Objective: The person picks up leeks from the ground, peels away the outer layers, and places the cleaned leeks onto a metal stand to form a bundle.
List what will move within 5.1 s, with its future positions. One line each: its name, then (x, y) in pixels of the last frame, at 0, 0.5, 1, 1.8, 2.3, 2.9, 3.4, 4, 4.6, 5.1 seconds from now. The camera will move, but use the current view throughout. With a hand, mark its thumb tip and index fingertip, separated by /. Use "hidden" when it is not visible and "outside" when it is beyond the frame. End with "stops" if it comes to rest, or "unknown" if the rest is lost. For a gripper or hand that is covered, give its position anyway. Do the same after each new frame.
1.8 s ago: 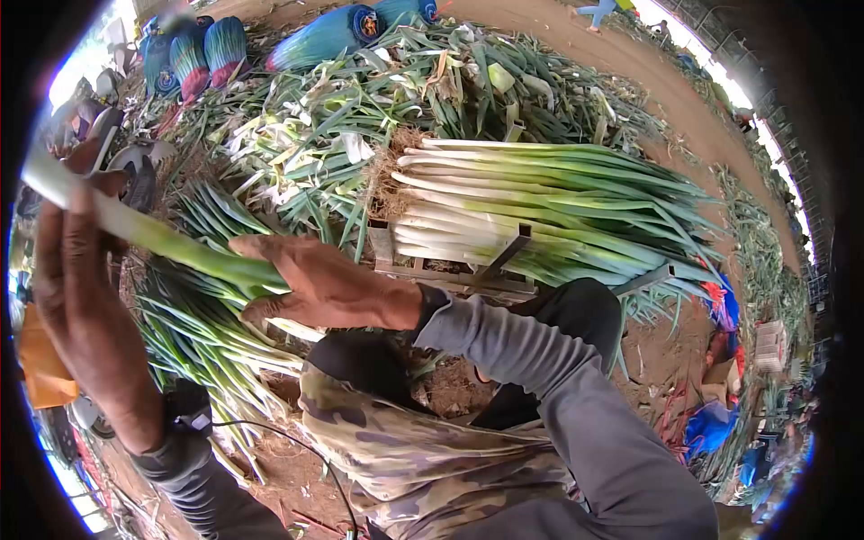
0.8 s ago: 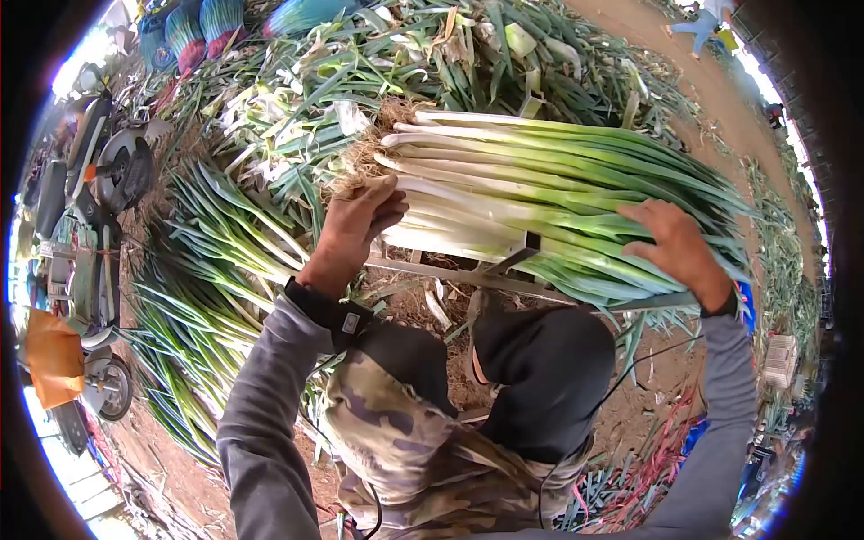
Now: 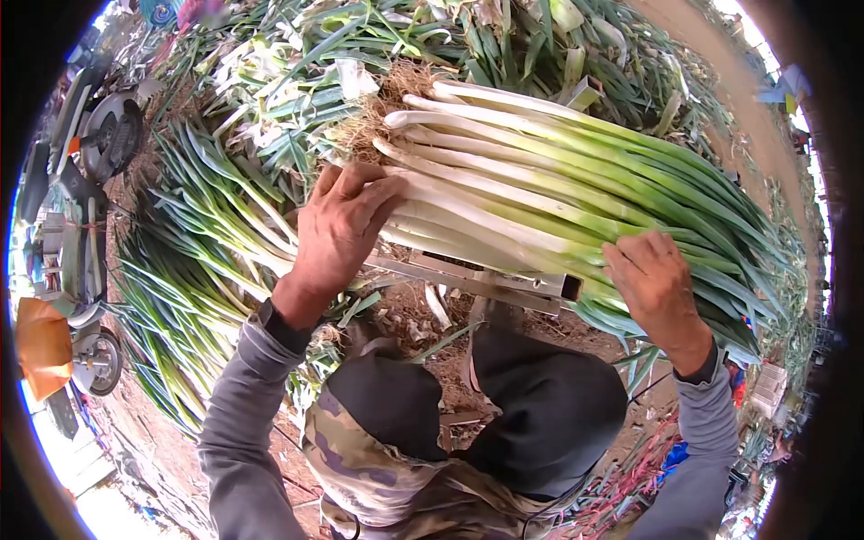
leek with a curved white stem: (556, 244) (557, 241) (551, 224) stops
thick leek with dark leaves: hidden hidden (239, 298) (243, 279) (244, 299) (213, 219) (243, 224) stops
slender leek with long leaves: hidden hidden hidden hidden hidden (236, 263) (236, 263) (236, 287) (113, 297) (588, 472)
left hand: (395, 203)/(399, 185) (389, 215)/(397, 196) (237, 327)/(244, 325) (274, 291)/(275, 296) (217, 289)/(239, 277) (184, 236)/(191, 228) (284, 290)/(281, 294) (268, 343)/(257, 330) unknown
right hand: (615, 274)/(614, 248) (613, 274)/(610, 247) (663, 328)/(658, 296) (301, 322)/(296, 301) (310, 351)/(296, 322) (264, 279)/(263, 259) (290, 270)/(283, 250) (269, 320)/(282, 326) (194, 406)/(157, 347) unknown

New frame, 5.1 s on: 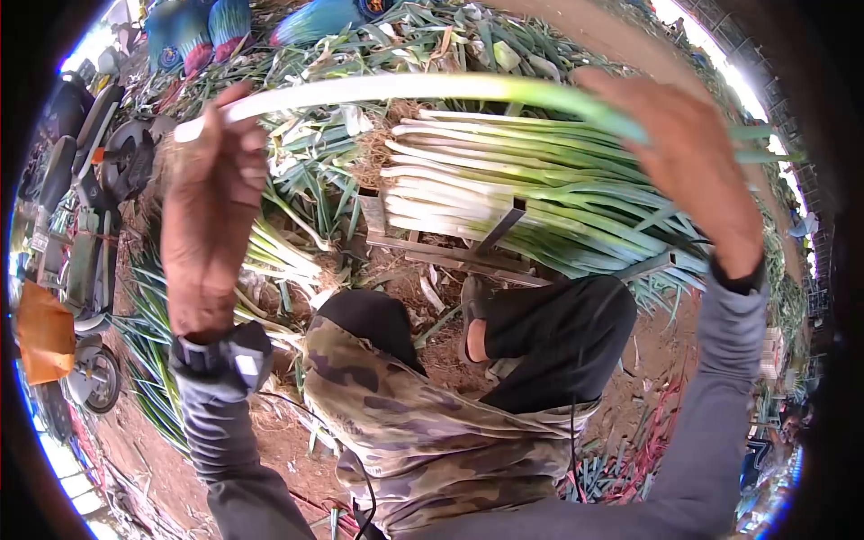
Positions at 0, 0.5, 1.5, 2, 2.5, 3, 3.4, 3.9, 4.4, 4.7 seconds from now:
slender leek with long leaves: (466, 85) (536, 166) (507, 172) (512, 176) (496, 172) (486, 173) stops
left hand: (208, 121)/(245, 94) (418, 143)/(420, 156) (397, 158)/(396, 140) (420, 166)/(421, 159) (419, 183)/(434, 158) (430, 186)/(441, 157) (430, 187)/(441, 157) (426, 189)/(439, 159) (432, 188)/(439, 158) (434, 184)/(438, 155)
right hand: (620, 123)/(584, 79) (588, 197)/(576, 151) (543, 192)/(533, 163) (560, 187)/(538, 173) (499, 156)/(492, 151) (448, 154)/(450, 153) (449, 157)/(451, 154) (448, 159)/(451, 154) (410, 142)/(410, 141) (369, 125)/(374, 131)

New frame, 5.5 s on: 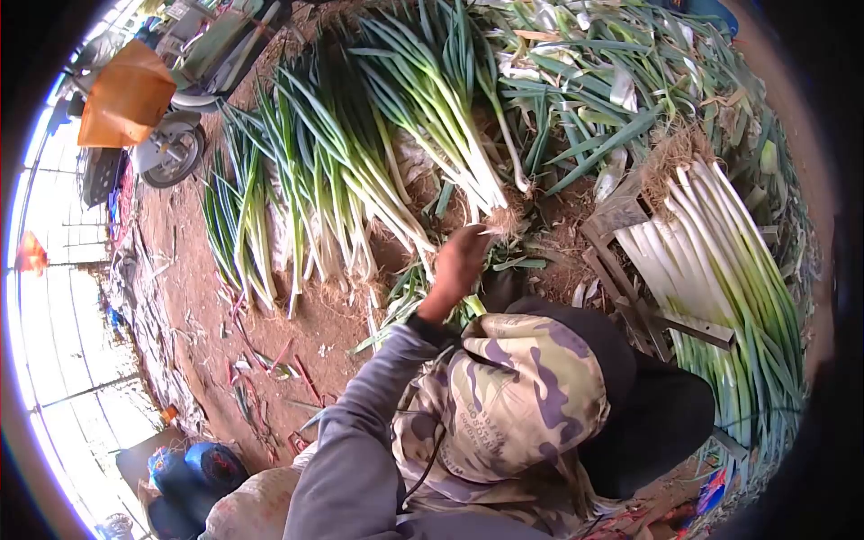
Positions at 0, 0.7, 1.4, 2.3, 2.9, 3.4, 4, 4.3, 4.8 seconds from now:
pair of long leeks: (371, 186) (362, 172) (405, 173) (394, 182) (440, 185) (487, 138) (766, 382) (804, 318) hidden
left hand: (486, 238)/(482, 224) (418, 226)/(408, 232) (394, 228)/(390, 235) (447, 247)/(458, 255) (446, 181)/(468, 171) (506, 123)/(529, 124) (730, 377)/(790, 319) unknown

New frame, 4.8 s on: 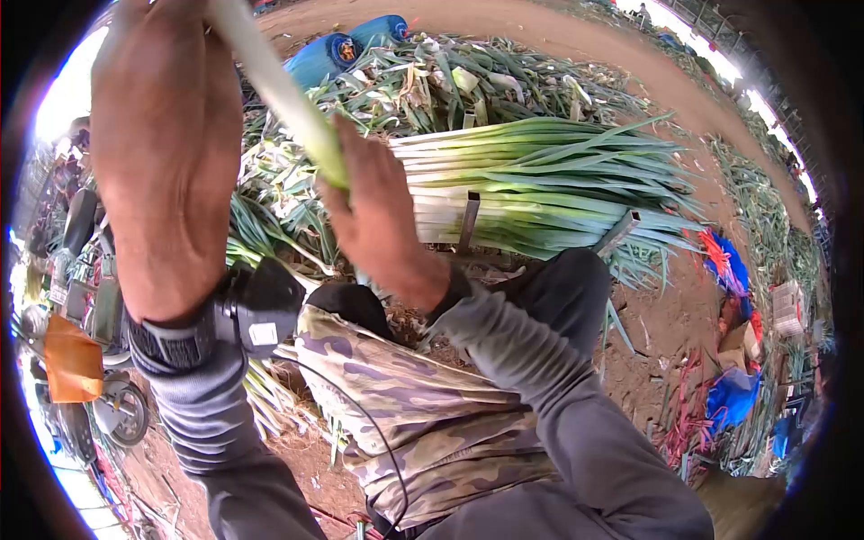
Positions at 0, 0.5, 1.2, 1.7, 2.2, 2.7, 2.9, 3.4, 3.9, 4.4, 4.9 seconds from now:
pair of long leeks: (317, 142) (376, 97) (461, 13) (460, 117) (452, 130) (458, 133) (452, 130) (456, 140) (460, 147) (497, 134) (486, 141)
right hand: (318, 189)/(340, 120) (399, 154)/(399, 100) (560, 31)/outside (488, 106)/(477, 102) (473, 117)/(475, 117) (477, 124)/(475, 117) (470, 118)/(465, 112) (467, 131)/(470, 132) (473, 141)/(477, 141) (526, 117)/(532, 116) (554, 128)/(546, 114)

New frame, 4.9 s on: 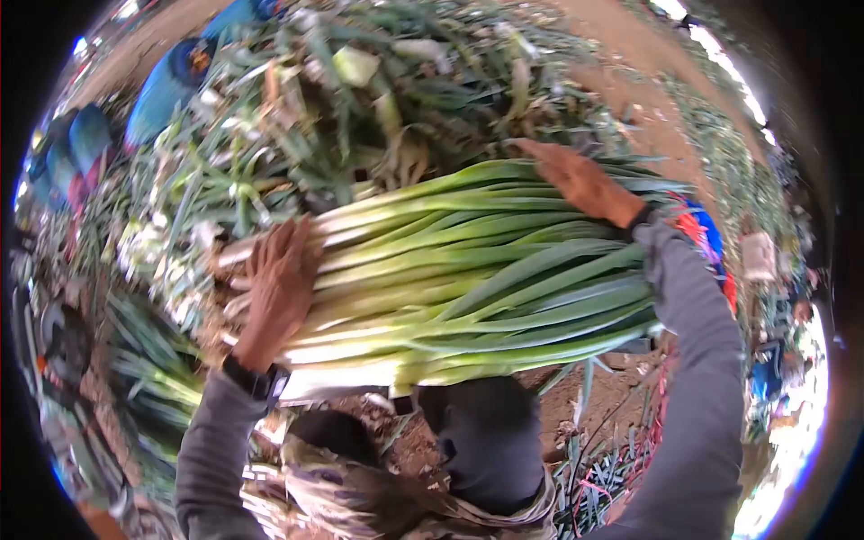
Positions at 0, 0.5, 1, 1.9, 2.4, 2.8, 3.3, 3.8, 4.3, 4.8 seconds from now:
pair of long leeks: (425, 200) (416, 185) (380, 204) (408, 195) (385, 175) stops
left hand: (314, 253)/(303, 219) (315, 252)/(300, 218) (262, 301)/(251, 278) (280, 261)/(281, 238) (288, 254)/(284, 236) (215, 459)/(217, 443) (259, 469)/(262, 469) (256, 470)/(260, 467) (271, 457)/(276, 459) (255, 472)/(258, 469)
right hand: (540, 171)/(524, 141) (618, 155)/(601, 119) (579, 205)/(556, 162) (425, 214)/(417, 199) (440, 194)/(423, 182) (525, 186)/(498, 157) (334, 481)/(307, 466) (273, 461)/(274, 449) stops

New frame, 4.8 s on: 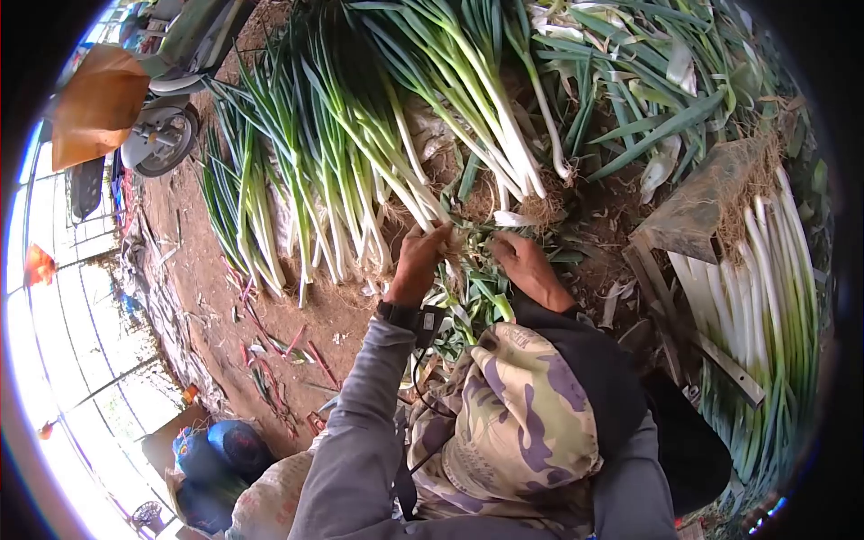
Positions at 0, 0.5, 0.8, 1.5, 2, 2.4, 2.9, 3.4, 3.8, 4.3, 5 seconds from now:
pair of leeks with bushy roots: (391, 169) (412, 172) (411, 170) (474, 334) hidden hidden hidden hidden hidden hidden hidden
left hand: (447, 227)/(450, 226) (504, 265)/(514, 263) (519, 262)/(518, 267) (669, 225)/(666, 142) unknown
right hand: (490, 245)/(491, 240) (490, 235)/(486, 234) (509, 233)/(511, 215) unknown

